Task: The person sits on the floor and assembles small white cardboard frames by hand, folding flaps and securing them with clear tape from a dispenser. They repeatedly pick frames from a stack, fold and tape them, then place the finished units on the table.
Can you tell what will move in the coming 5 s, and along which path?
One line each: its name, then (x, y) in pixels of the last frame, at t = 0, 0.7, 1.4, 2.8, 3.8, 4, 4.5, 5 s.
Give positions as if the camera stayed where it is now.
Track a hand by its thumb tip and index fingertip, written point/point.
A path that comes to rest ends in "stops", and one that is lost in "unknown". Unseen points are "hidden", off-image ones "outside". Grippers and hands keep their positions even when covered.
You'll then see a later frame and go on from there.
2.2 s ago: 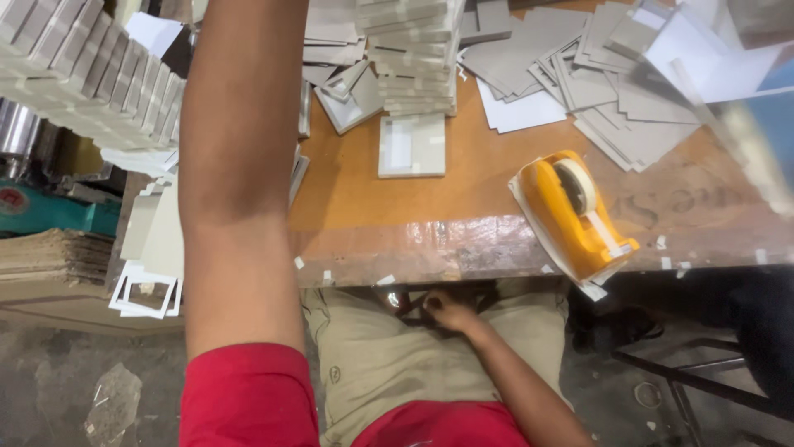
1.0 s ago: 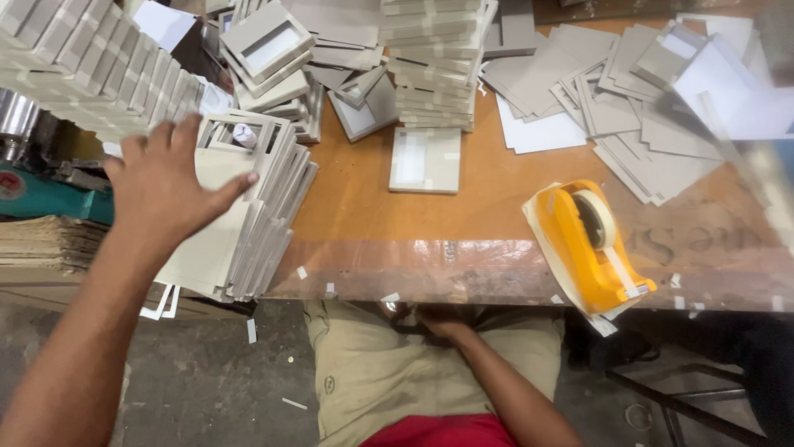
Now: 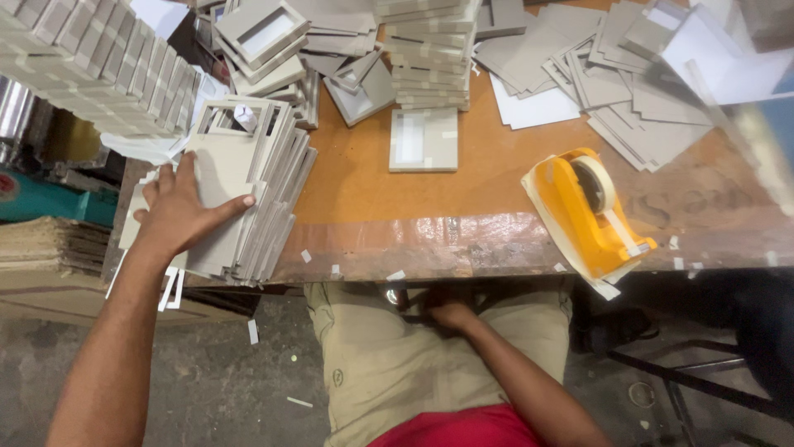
cardboard box blank with window: (226, 184) (212, 187) (242, 167) (404, 183) (410, 183) stops
left hand: (253, 204)/(187, 152) (237, 214)/(178, 140) (305, 213)/(213, 138) (417, 212)/(387, 189) stops
right hand: (419, 309)/(418, 303) (412, 312)/(403, 305) (417, 319)/(416, 307) (648, 246)/(640, 247) (660, 285)/(677, 282) (647, 265)/(692, 247) (654, 263)/(693, 243) (654, 283)/(707, 277)

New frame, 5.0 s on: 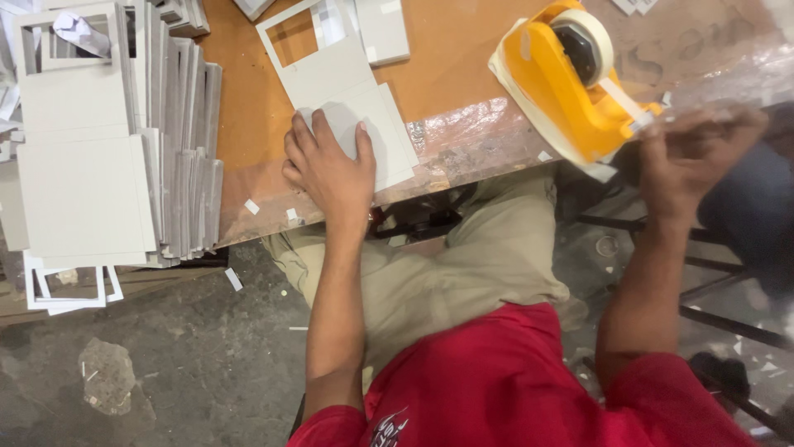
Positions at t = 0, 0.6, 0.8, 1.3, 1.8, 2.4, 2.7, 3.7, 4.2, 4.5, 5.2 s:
cardboard box blank with window: (337, 97) (333, 93) (340, 103) (347, 132) (357, 204) (345, 184) (326, 187) (306, 191) (289, 196) (288, 201) (292, 203)
short piece of tape: hidden hidden hidden hidden (418, 72) (392, 60) (419, 62) (430, 139) (404, 165) (401, 167) (393, 171)
short piece of tape: hidden hidden hidden hidden (457, 20) (469, 19) (475, 18) (475, 26) (433, 35) (427, 37) (424, 36)
left hand: (361, 128)/(318, 111) (358, 131)/(314, 112) (334, 115)/(268, 94) (297, 109)/(214, 83) (380, 159)/(358, 126) (366, 120)/(366, 120) (354, 123)/(346, 117) (350, 166)/(351, 149) (357, 173)/(357, 161) (358, 177)/(358, 163) (362, 181)/(359, 165)
right hand: (656, 131)/(722, 110) (663, 135)/(731, 129) (584, 183)/(668, 203) (396, 231)/(464, 205) (398, 135)/(473, 36) (406, 105)/(396, 48) (424, 84)/(489, 31) (443, 134)/(482, 34) (423, 146)/(444, 43) (418, 147)/(436, 45) (414, 153)/(434, 49)

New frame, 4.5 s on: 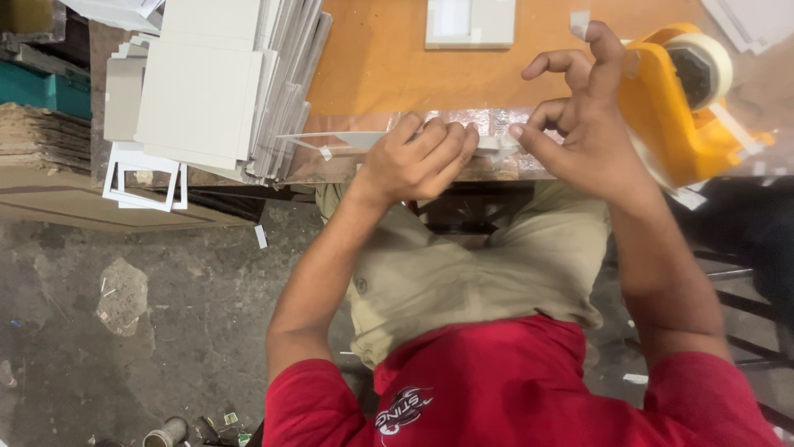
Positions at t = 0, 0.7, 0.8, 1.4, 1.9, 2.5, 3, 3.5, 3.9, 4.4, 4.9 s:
cardboard box blank with window: (391, 142) (392, 146) (392, 146) (392, 145) (418, 154) (418, 181) stops
short piece of tape: (579, 24) (576, 22) (572, 25) (567, 21) (541, 39) (495, 51) (481, 56) (481, 54) (480, 53) (498, 59) (537, 113)
left hand: (461, 139)/(468, 125) (463, 144)/(469, 127) (463, 144)/(469, 127) (469, 143)/(474, 126) (445, 100)/(444, 92) (451, 103)/(452, 96) (449, 106)/(456, 99) (449, 106)/(456, 102) (455, 104)/(457, 98) (449, 108)/(458, 104) (463, 114)/(471, 100)
right hand: (523, 130)/(590, 31) (517, 134)/(585, 35) (517, 135)/(582, 37) (509, 139)/(581, 31) (489, 114)/(548, 50) (471, 115)/(503, 58) (470, 114)/(492, 59) (469, 114)/(492, 58) (466, 111)/(489, 56) (473, 109)/(503, 64) (535, 123)/(532, 117)

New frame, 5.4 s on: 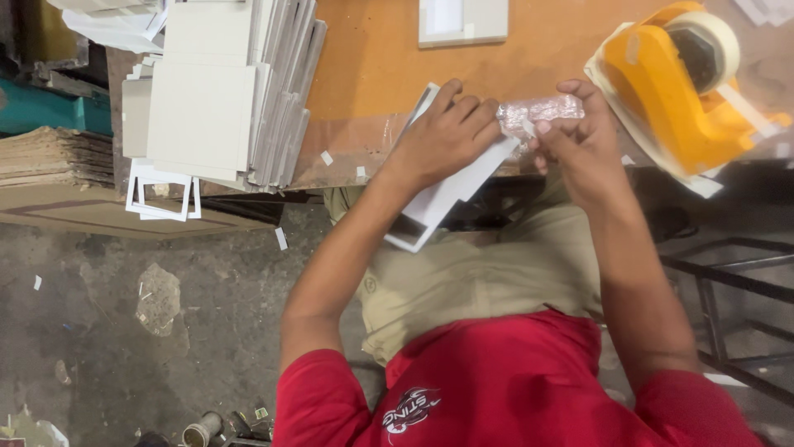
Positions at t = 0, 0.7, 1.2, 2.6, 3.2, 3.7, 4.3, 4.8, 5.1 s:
cardboard box blank with window: (437, 174) (415, 169) (416, 166) (494, 171) (490, 169) (492, 167) (492, 164) (495, 152) (500, 126)
short piece of tape: (526, 129) (510, 152) (504, 158) hidden hidden hidden hidden hidden hidden
left hand: (489, 136)/(489, 124) (485, 159)/(484, 156) (479, 165)/(478, 164) (448, 94)/(451, 90) (455, 86)/(462, 74) (459, 81)/(458, 77) (457, 84)/(460, 78) (443, 82)/(466, 73) (431, 70)/(447, 59)
right hand: (541, 124)/(561, 88) (523, 149)/(534, 112) (519, 156)/(529, 114) (486, 107)/(492, 94) (484, 100)/(484, 87) (484, 97)/(483, 86) (482, 95)/(484, 89) (486, 100)/(496, 87) (573, 127)/(601, 99)

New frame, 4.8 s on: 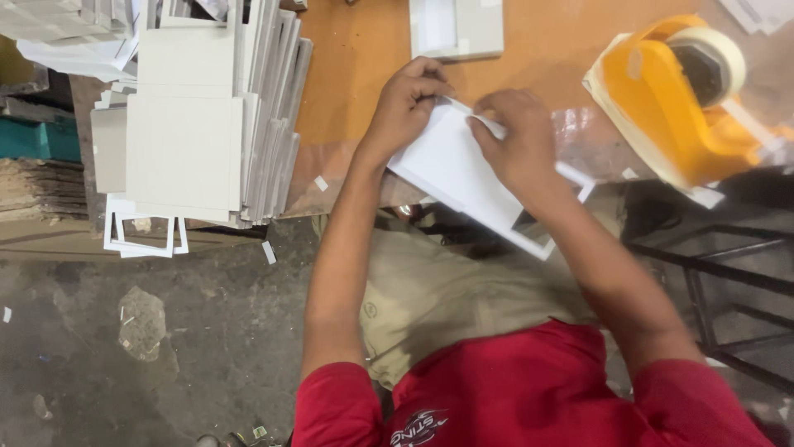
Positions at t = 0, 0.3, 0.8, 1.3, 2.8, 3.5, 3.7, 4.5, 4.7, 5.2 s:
cardboard box blank with window: (486, 174) (491, 149) (462, 135) (465, 132) (465, 131) (465, 131) (466, 131) stops
long strip of tape: hidden hidden hidden hidden hidden hidden hidden (756, 165) (761, 172) (692, 176)
left hand: (428, 102)/(452, 93) (415, 91)/(431, 80) (372, 152)/(374, 136) (372, 148)/(375, 132) (377, 144)/(380, 130) stops
right hand: (474, 123)/(484, 109) (566, 150)/(594, 122) (771, 151)/(772, 147) (761, 122)/(751, 142) outside (767, 127)/(759, 124) (773, 132)/(770, 146) (770, 181)/(793, 155) (784, 205)/(787, 178) outside

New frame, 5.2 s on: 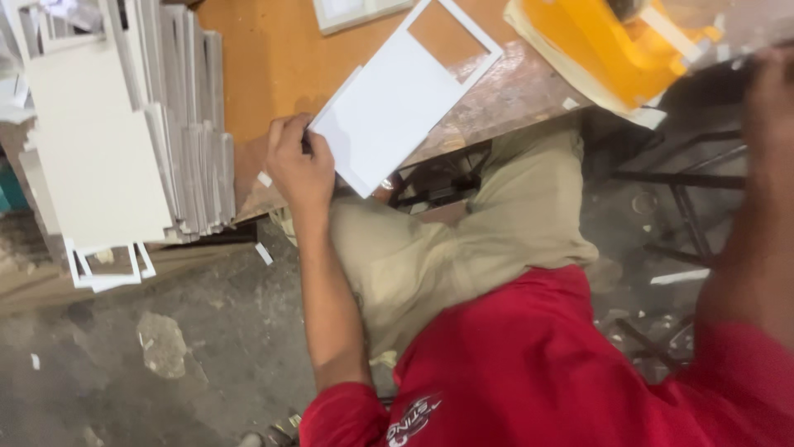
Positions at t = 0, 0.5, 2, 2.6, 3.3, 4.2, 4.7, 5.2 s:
cardboard box blank with window: (399, 99) (407, 95) (391, 194) (421, 185) (422, 185) (425, 182) (426, 177) (394, 154)
short piece of tape: hidden (502, 134) (446, 111) (436, 129) (410, 144) (408, 143) hidden hidden
long strip of tape: (631, 87) (566, 107) (482, 12) outside (450, 2) (438, 1) (435, 3) (500, 21)
left hand: (309, 128)/(308, 113) (359, 98)/(346, 81) (346, 162)/(333, 158) (387, 166)/(382, 160) (387, 167)/(380, 173) (387, 173)/(379, 176) (384, 160)/(381, 151) (352, 120)/(340, 118)
right hand: (763, 51)/(760, 53) (511, 148)/(566, 102) (458, 93)/(493, 17) (453, 121)/outside (429, 129)/(458, 7) (430, 128)/(451, 11) (418, 125)/(448, 12) (481, 109)/outside

